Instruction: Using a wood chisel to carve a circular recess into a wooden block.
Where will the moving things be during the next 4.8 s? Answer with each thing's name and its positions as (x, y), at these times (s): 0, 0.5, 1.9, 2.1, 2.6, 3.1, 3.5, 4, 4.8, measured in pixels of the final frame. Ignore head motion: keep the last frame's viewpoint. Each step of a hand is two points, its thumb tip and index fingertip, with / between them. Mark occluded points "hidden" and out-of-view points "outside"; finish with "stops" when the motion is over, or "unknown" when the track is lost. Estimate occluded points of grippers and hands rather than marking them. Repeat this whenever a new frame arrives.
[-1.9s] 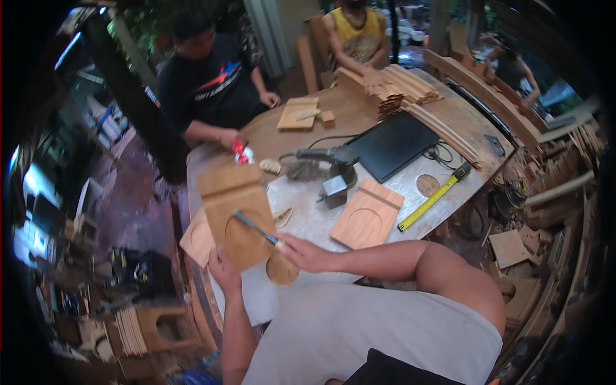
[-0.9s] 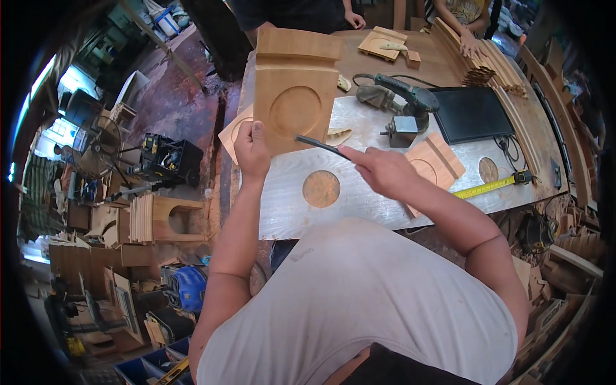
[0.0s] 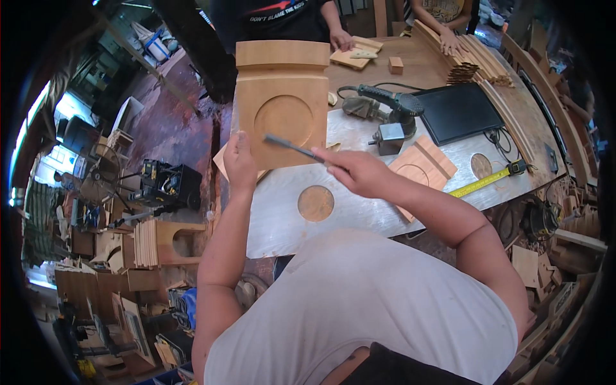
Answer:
wooden block with circular recess: (282, 106) (282, 112) (314, 115) (310, 132) (315, 131) (316, 128) (316, 128) (311, 133) (323, 164)
wood chisel with wooden handle: (312, 154) (312, 164) (332, 145) (328, 153) (336, 149) (339, 149) (338, 150) (345, 156) (354, 166)
left hand: (242, 129)/(252, 140) (240, 137)/(254, 137) (258, 128)/(262, 141) (262, 137)/(262, 152) (260, 137)/(265, 152) (263, 134)/(273, 146) (264, 132)/(273, 146) (259, 132)/(266, 147) (281, 146)/(282, 160)
right hand: (331, 169)/(314, 148) (326, 176)/(309, 155) (352, 153)/(340, 139) (346, 160)/(339, 145) (354, 159)/(347, 142) (356, 158)/(350, 141) (355, 158)/(348, 140) (367, 161)/(357, 143) (377, 167)/(370, 148)

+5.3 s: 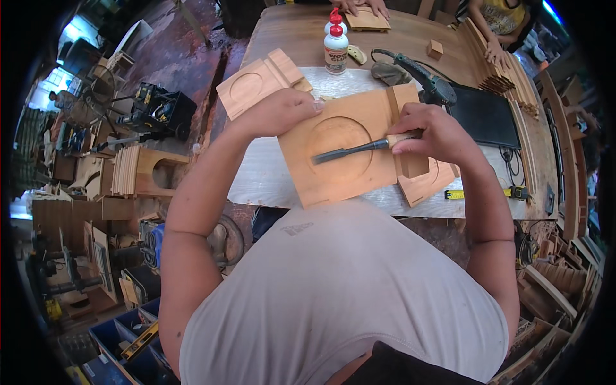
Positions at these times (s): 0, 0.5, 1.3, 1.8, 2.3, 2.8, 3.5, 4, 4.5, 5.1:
wooden block with circular recess: (350, 146) (345, 121) (368, 55) (384, 18) (342, 26) (339, 31) (368, 25) (373, 29) (382, 32) (374, 42)
wood chisel with wooden handle: (372, 145) (373, 134) (358, 107) (356, 83) (396, 66) (361, 105) (363, 108) (364, 112) (352, 110) (371, 112)
left hand: (321, 101)/(309, 118) (314, 91)/(302, 104) (335, 53)/(304, 40) (338, 11)/(300, 1) (331, 0)/outside (331, 6)/(294, 7) (342, 17)/(310, 14) (342, 23)/(311, 17) (351, 27)/(319, 23) (341, 36)/(310, 29)
right hand: (399, 151)/(396, 129) (396, 145)/(393, 124) (377, 127)/(377, 105) (372, 105)/(375, 84) (415, 88)/(415, 69) (366, 126)/(374, 113) (363, 119)/(357, 126) (370, 116)/(352, 122) (366, 114)/(338, 120) (385, 111)/(364, 120)

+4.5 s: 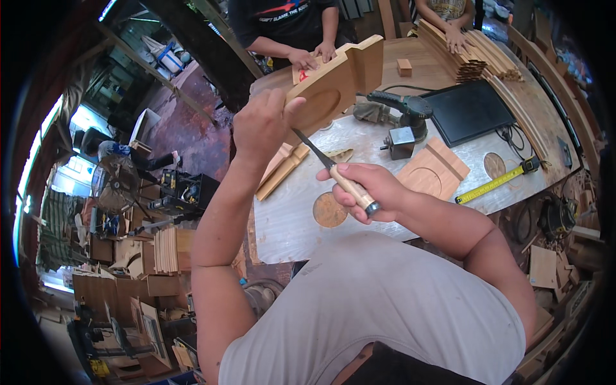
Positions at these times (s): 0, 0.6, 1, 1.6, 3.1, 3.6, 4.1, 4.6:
wooden block with circular recess: (329, 90) (328, 100) (317, 116) (321, 186) (335, 219) stops
wood chisel with wooden handle: (329, 165) (349, 159) (362, 157) (372, 194) (374, 216) (370, 215) stops
left hand: (303, 97)/(281, 103) (300, 107)/(277, 110) (297, 113)/(275, 117) (295, 206)/(304, 208) (333, 190)/(332, 193) stops
right hand: (340, 164)/(322, 176) (360, 154)/(345, 167) (369, 157)/(359, 163) (381, 203)/(373, 196) (386, 225)/(376, 214) (384, 223)/(373, 212) (383, 221)/(372, 211) (380, 217)/(368, 208)

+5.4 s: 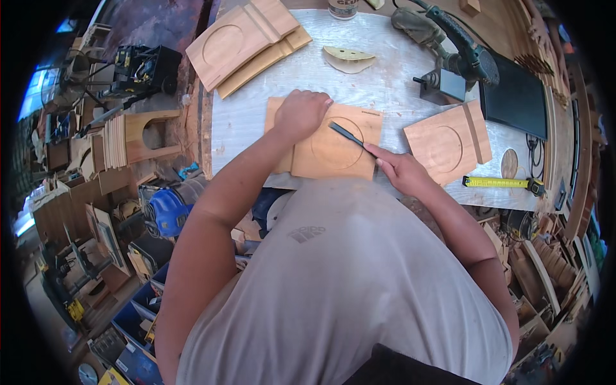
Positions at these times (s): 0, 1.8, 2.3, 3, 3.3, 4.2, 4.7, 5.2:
wood chisel with wooden handle: (363, 144) (355, 144) (357, 147) (355, 151) (356, 146) (364, 146) (369, 148) (391, 153)
left hand: (328, 100)/(323, 103) (329, 99)/(325, 102) (329, 96)/(326, 100) (329, 96)/(324, 102) (330, 96)/(323, 102) (329, 96)/(325, 100) (329, 96)/(323, 99) (318, 86)/(313, 92)
right hand: (379, 159)/(367, 142) (372, 155)/(358, 141) (371, 158)/(357, 144) (370, 162)/(356, 146) (370, 158)/(358, 142) (376, 160)/(366, 141) (379, 161)/(370, 143) (402, 168)/(393, 149)

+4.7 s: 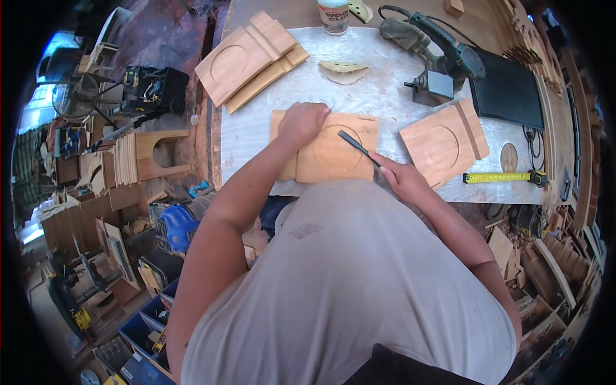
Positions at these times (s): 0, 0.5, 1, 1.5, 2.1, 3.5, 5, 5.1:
wooden block with circular recess: (324, 147) (319, 140) (305, 131) (307, 129) (309, 131) (319, 149) (309, 134) (311, 107)
wood chisel with wooden handle: (369, 154) (389, 157) (382, 148) (381, 154) (381, 153) (357, 158) (386, 157) (404, 149)
left hand: (328, 107)/(324, 111) (318, 99)/(314, 105) (306, 122)/(303, 102) (314, 126)/(306, 106) (327, 127)/(326, 108) (313, 119)/(300, 113) (300, 97)/(291, 103) (313, 87)/(295, 87)
right hand: (379, 165)/(369, 149) (401, 170)/(392, 153) (388, 164)/(386, 141) (386, 168)/(384, 146) (385, 168)/(383, 146) (364, 185)/(360, 157) (394, 172)/(388, 147) (406, 165)/(406, 140)

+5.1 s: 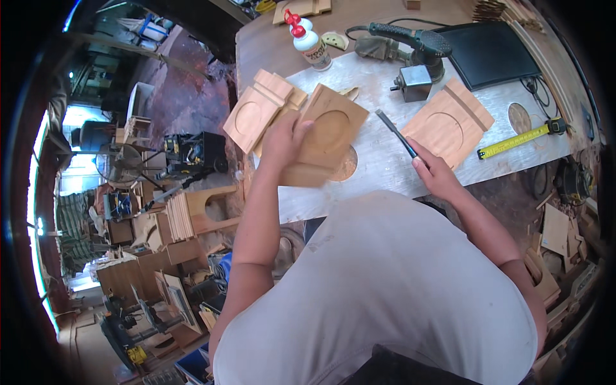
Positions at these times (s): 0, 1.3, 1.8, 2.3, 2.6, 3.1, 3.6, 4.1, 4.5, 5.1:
wooden block with circular recess: (316, 136) (332, 140) (340, 157) (337, 157) (338, 156) (338, 155) (267, 136) (241, 121) (247, 106) (254, 104)
wood chisel with wooden handle: (407, 146) (378, 156) (378, 165) (367, 165) (363, 163) (368, 157) (396, 155) (392, 154) (393, 159) (388, 160)
left hand: (311, 118)/(299, 123) (295, 117)/(305, 119) (322, 128)/(321, 139) (322, 129)/(321, 141) (321, 129)/(321, 140) (323, 131)/(321, 140) (261, 144)/(255, 137) (241, 124)/(248, 111) (244, 112)/(264, 107) (425, 122)/(411, 106)
right hand: (414, 160)/(407, 138) (390, 165)/(379, 146) (386, 170)/(376, 158) (375, 169)/(364, 157) (369, 168)/(360, 154) (376, 162)/(367, 147) (401, 167)/(397, 149) (396, 167)/(392, 150) (398, 171)/(393, 155) (385, 167)/(383, 150)

